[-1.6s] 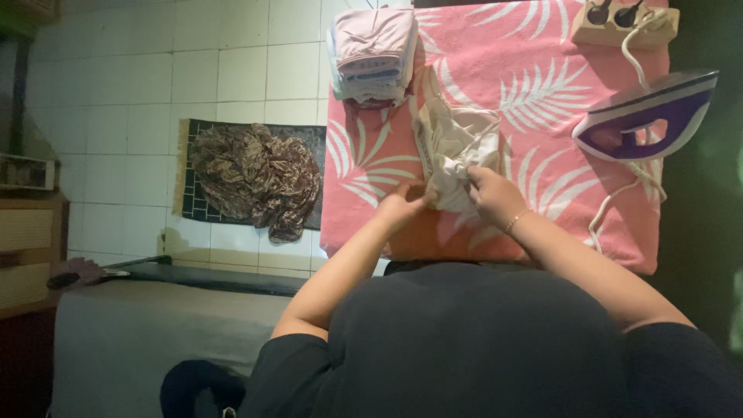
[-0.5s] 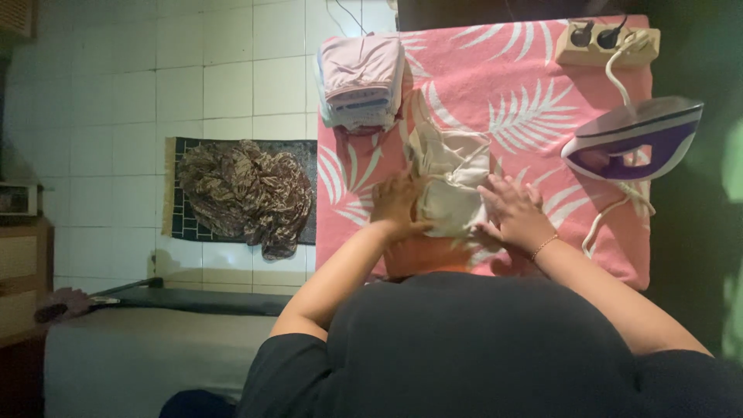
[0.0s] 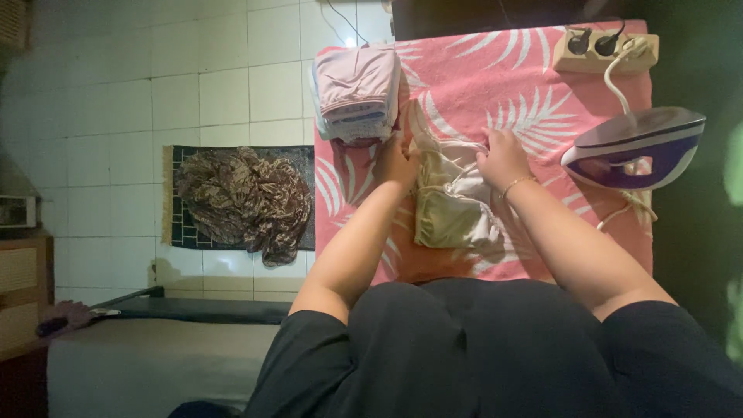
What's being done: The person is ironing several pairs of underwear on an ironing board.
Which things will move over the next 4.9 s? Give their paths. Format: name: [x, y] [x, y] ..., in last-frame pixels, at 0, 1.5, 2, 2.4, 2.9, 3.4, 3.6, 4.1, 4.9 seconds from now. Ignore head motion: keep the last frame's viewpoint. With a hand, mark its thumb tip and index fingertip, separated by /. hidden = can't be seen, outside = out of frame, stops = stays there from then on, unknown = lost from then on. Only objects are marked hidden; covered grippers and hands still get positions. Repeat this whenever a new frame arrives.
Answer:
off-white underwear: [453, 192] [458, 213] [456, 217] [443, 216] [443, 216] [443, 216] [443, 216] [444, 204] [437, 199]
purple and white iron: [635, 151] [635, 151] [635, 151] [557, 135] [451, 209] [459, 215] [475, 224] [564, 190] [492, 193]
left hand: [417, 151]/[402, 138] [438, 232]/[443, 205] [419, 213]/[409, 210] [425, 211]/[420, 212] [416, 217]/[410, 216] [375, 195]/[372, 193] [394, 184]/[386, 179] [423, 195]/[419, 187] [416, 235]/[418, 222]
right hand: [480, 151]/[485, 129] [465, 226]/[456, 196] [630, 168]/[679, 149] [579, 144]/[587, 137] [445, 194]/[466, 180] [454, 201]/[477, 194] [469, 215]/[493, 205] [582, 163]/[599, 170] [495, 177]/[505, 166]

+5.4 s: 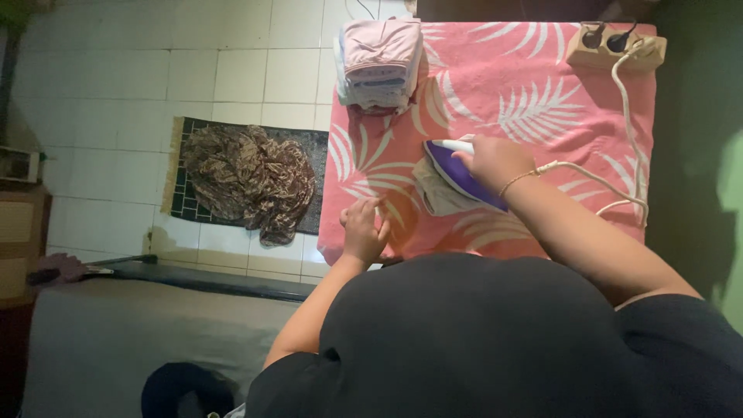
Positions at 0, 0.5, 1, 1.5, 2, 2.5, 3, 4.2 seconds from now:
off-white underwear: [446, 187] [446, 187] [446, 187] [463, 174] [460, 171] [466, 173] [446, 181] [355, 59]
purple and white iron: [470, 172] [470, 176] [533, 127] [614, 121] [592, 113] [608, 113] [581, 106] [581, 106]
left hand: [387, 219]/[381, 199] [388, 217]/[384, 198] [421, 195]/[414, 190] [436, 189]/[424, 182] [431, 187]/[426, 185] [439, 189]/[428, 182] [421, 182]/[422, 174] [356, 77]/[360, 74]
right hand: [457, 156]/[469, 146] [457, 166]/[479, 162] [551, 148]/[545, 133] [579, 151]/[599, 126] [568, 137]/[585, 126] [576, 139]/[604, 123] [607, 150]/[633, 133] [589, 232]/[595, 192]

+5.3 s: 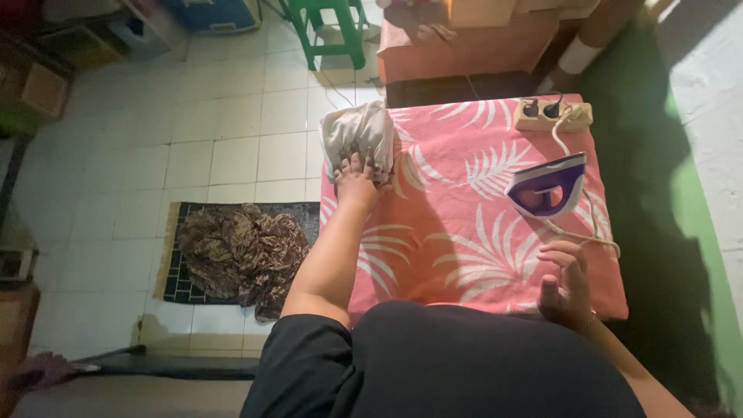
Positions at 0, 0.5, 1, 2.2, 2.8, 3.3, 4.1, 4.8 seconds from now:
off-white underwear: [358, 135] [575, 144] stops
beige underwear: hidden hidden outside outside outside outside [443, 331] [552, 281]
left hand: [390, 185]/[367, 148] [366, 254]/[354, 223] [321, 346]/[301, 320] outside outside [216, 387]/[201, 380] [435, 326]/[427, 307] [449, 227]/[463, 239]
right hand: [547, 279]/[546, 257] [521, 286]/[525, 274] [447, 331]/[447, 305] [339, 364]/[315, 363] [340, 365]/[320, 361] [332, 407]/[314, 346] [459, 335]/[449, 327] [594, 244]/[582, 235]

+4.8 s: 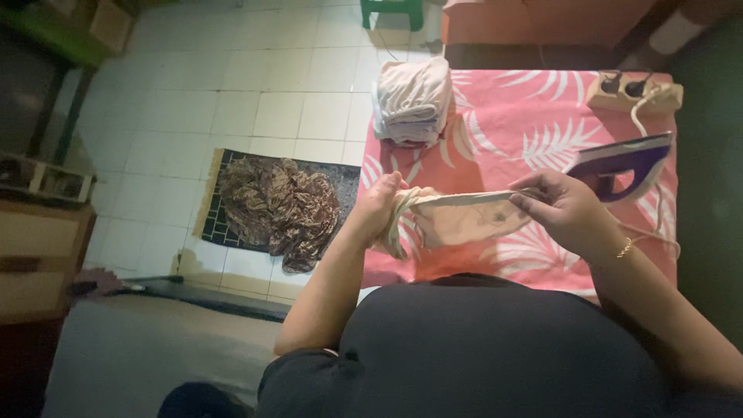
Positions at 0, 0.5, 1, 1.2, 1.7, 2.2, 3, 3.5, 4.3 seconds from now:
beige underwear: [455, 217] [520, 224] [512, 170] [506, 173] [505, 196] [527, 231] [501, 217] [571, 206] [538, 230]
left hand: [395, 174]/[410, 188] [507, 221]/[494, 215] [518, 183]/[520, 188] [508, 188]/[508, 189] [417, 151]/[431, 160] [367, 132]/[396, 131] [478, 176]/[486, 184] [374, 113]/[395, 128] [341, 134]/[365, 158]
right hand: [519, 197]/[513, 190] [532, 189]/[525, 175] [521, 195]/[521, 187] [527, 199]/[522, 180] [608, 161]/[593, 166] [574, 236]/[577, 227] [526, 199]/[508, 198] outside [728, 233]/[733, 243]

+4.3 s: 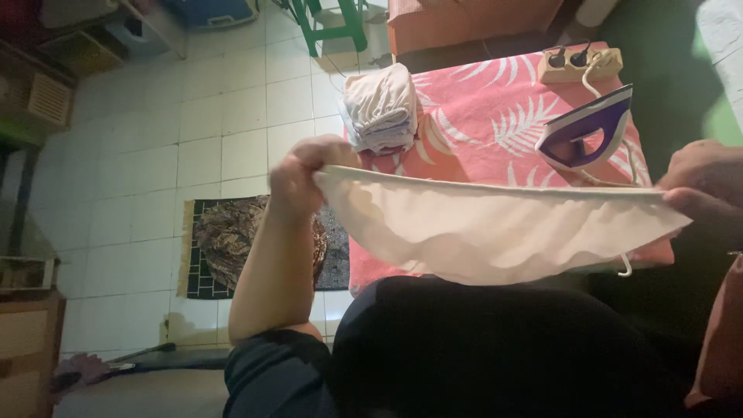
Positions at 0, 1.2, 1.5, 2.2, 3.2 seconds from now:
beige underwear: [493, 229] [493, 196] [494, 198] [478, 155] [483, 202]
left hand: [296, 160]/[324, 180] [358, 147]/[353, 143] [356, 159]/[363, 156] [363, 110]/[354, 113] [392, 232]/[385, 228]
right hand: [667, 208]/[673, 217] [634, 164]/[650, 165] [646, 173]/[654, 172] [621, 111]/[620, 112] [583, 243]/[585, 233]

